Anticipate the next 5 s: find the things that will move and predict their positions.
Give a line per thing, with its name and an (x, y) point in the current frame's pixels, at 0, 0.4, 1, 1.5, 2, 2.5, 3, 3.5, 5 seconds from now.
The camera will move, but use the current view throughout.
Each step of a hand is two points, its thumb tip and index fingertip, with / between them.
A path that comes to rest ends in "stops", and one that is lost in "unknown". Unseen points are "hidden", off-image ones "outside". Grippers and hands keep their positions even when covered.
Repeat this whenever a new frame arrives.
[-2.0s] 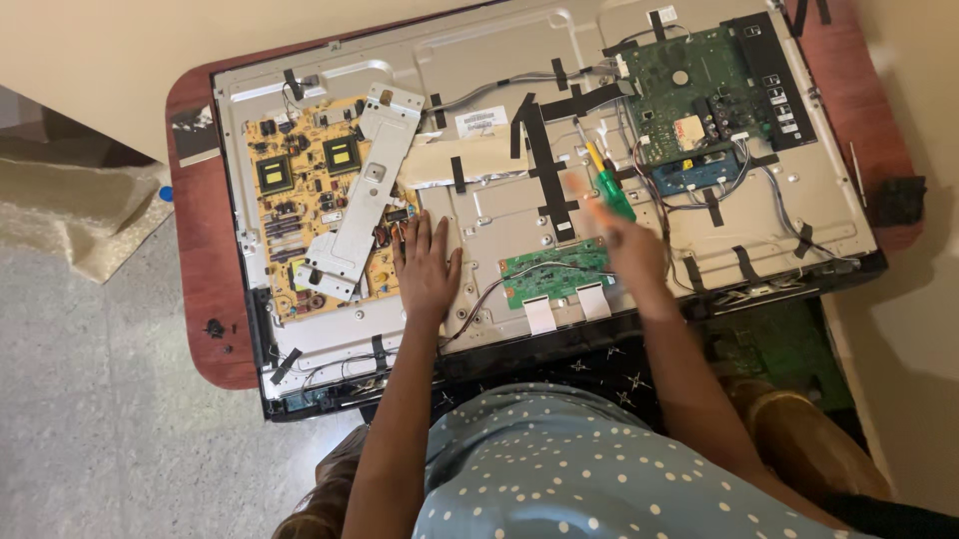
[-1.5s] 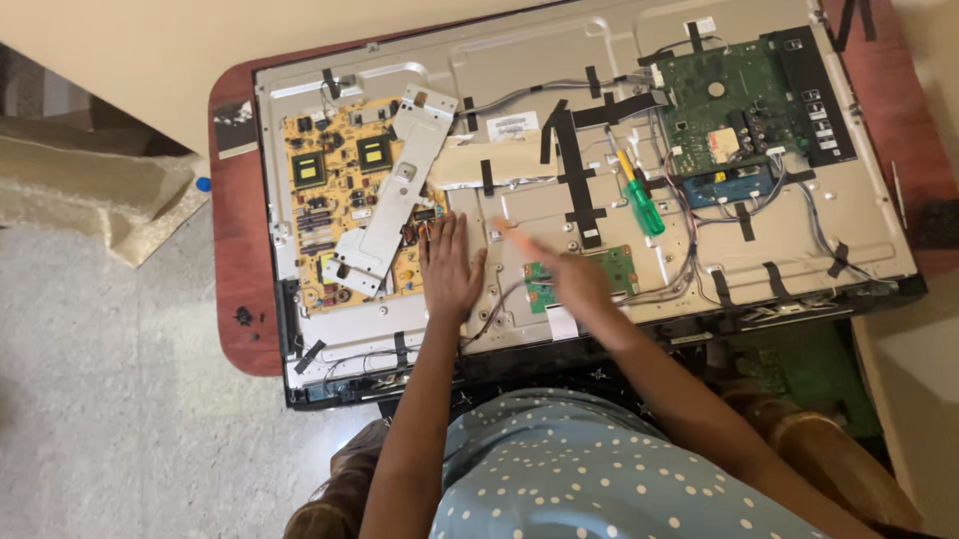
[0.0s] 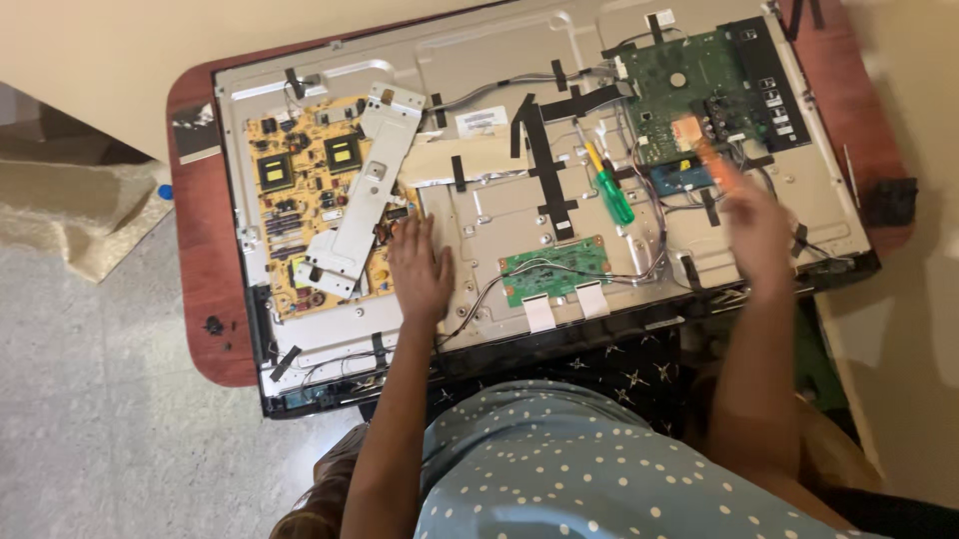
orange-handled brush: (721, 171) (834, 172) (821, 161) (804, 178) stops
long flat metal bracket: (366, 192) (374, 188) (381, 193) (382, 194) (381, 212) (412, 188) (586, 255) (589, 229) (564, 241)
left hand: (447, 246)/(428, 215) (391, 242)/(338, 215) (407, 247)/(349, 213) (402, 246)/(350, 207) (395, 252)/(356, 231) (418, 267)/(418, 230) (499, 271)/(536, 302) (413, 220)/(462, 225) (420, 288)/(436, 273)
right hand: (738, 206)/(728, 196) (836, 212)/(849, 190) (810, 194)/(807, 175) (736, 212)/(740, 190) (617, 229)/(614, 201) (581, 308)/(567, 300) (743, 165)/(709, 143) (740, 174)/(732, 163) (696, 215)/(708, 202)

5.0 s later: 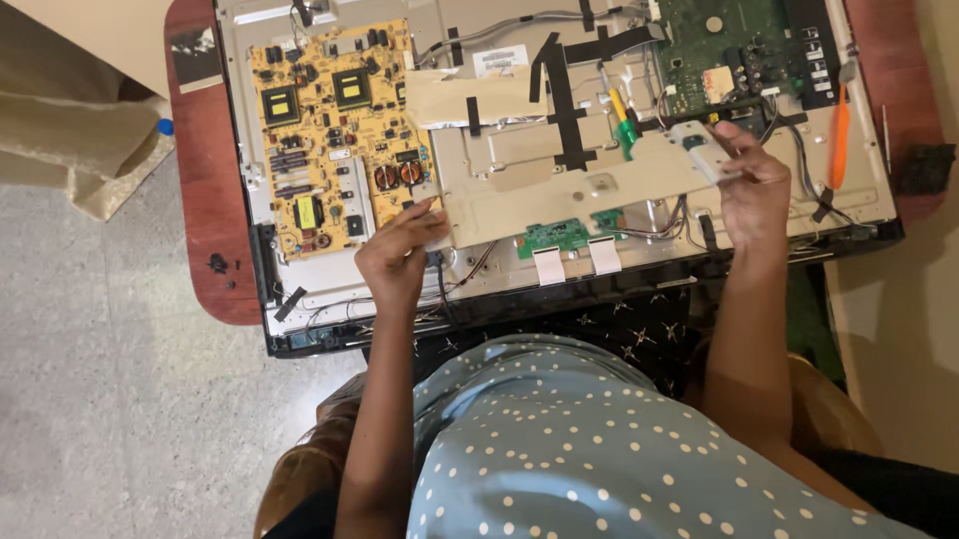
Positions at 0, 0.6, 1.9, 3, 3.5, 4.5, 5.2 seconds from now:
long flat metal bracket: (577, 198) (596, 194) (576, 210) (579, 219) (577, 218) (577, 223) (570, 221)
left hand: (424, 240)/(441, 224) (444, 235)/(447, 239) (469, 221)/(455, 205) (469, 245)/(465, 225) (471, 260)/(466, 229) (465, 265)/(465, 221) (522, 263)/(506, 210)
right hand: (715, 179)/(730, 165) (750, 181)/(775, 170) (678, 187)/(687, 181) (682, 194)/(690, 177) (685, 229)/(682, 192) (677, 238)/(689, 187) (571, 244)/(561, 195)

